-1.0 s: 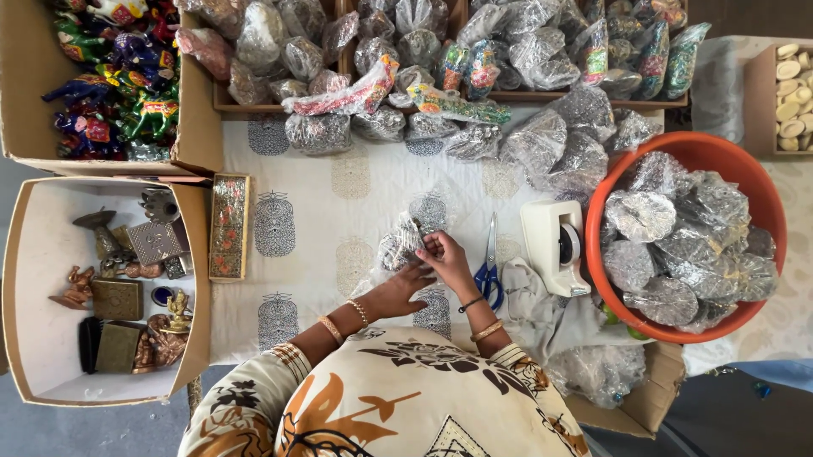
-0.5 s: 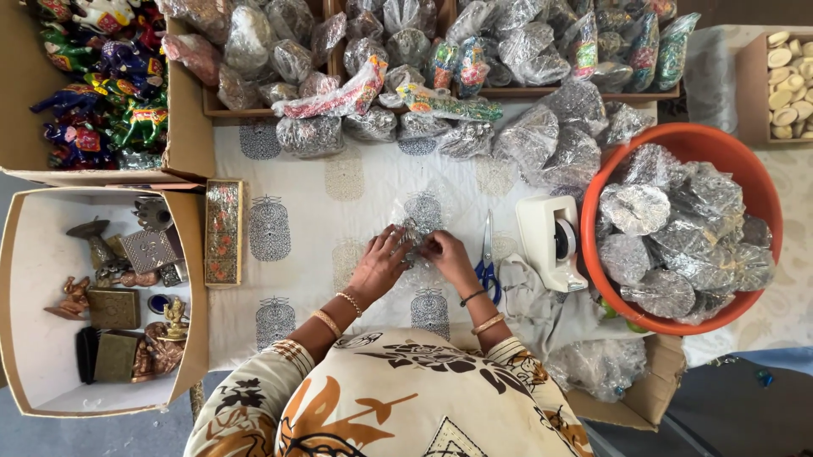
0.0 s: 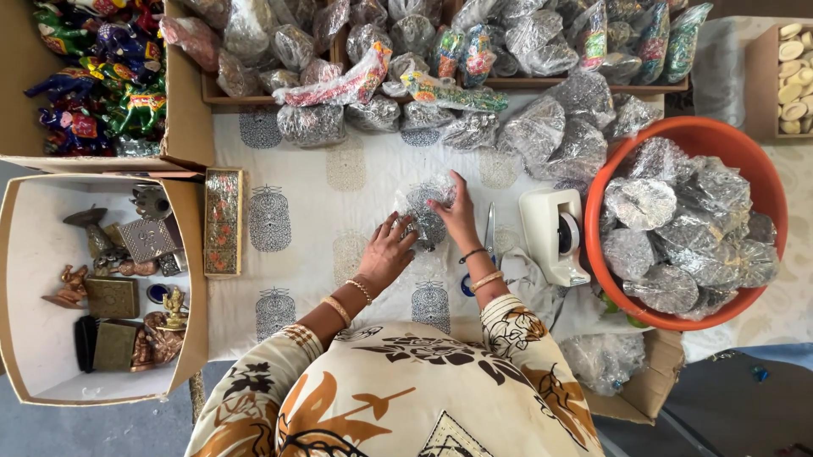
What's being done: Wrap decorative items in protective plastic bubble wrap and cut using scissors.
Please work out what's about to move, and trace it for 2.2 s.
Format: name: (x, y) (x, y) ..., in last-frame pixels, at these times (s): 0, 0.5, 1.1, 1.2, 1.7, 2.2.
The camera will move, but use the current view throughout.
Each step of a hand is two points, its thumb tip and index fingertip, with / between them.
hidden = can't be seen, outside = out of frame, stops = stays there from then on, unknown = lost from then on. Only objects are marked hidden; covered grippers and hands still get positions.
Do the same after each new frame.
small silvery ornament in bubble wrap: (423, 218) (419, 220) (415, 234) (416, 233) (426, 236) (424, 237)
right hand: (427, 200)/(453, 171) (417, 188)/(423, 174) (418, 231)/(414, 222) (424, 235)/(413, 227) (439, 235)/(438, 209) (436, 215)/(443, 227)

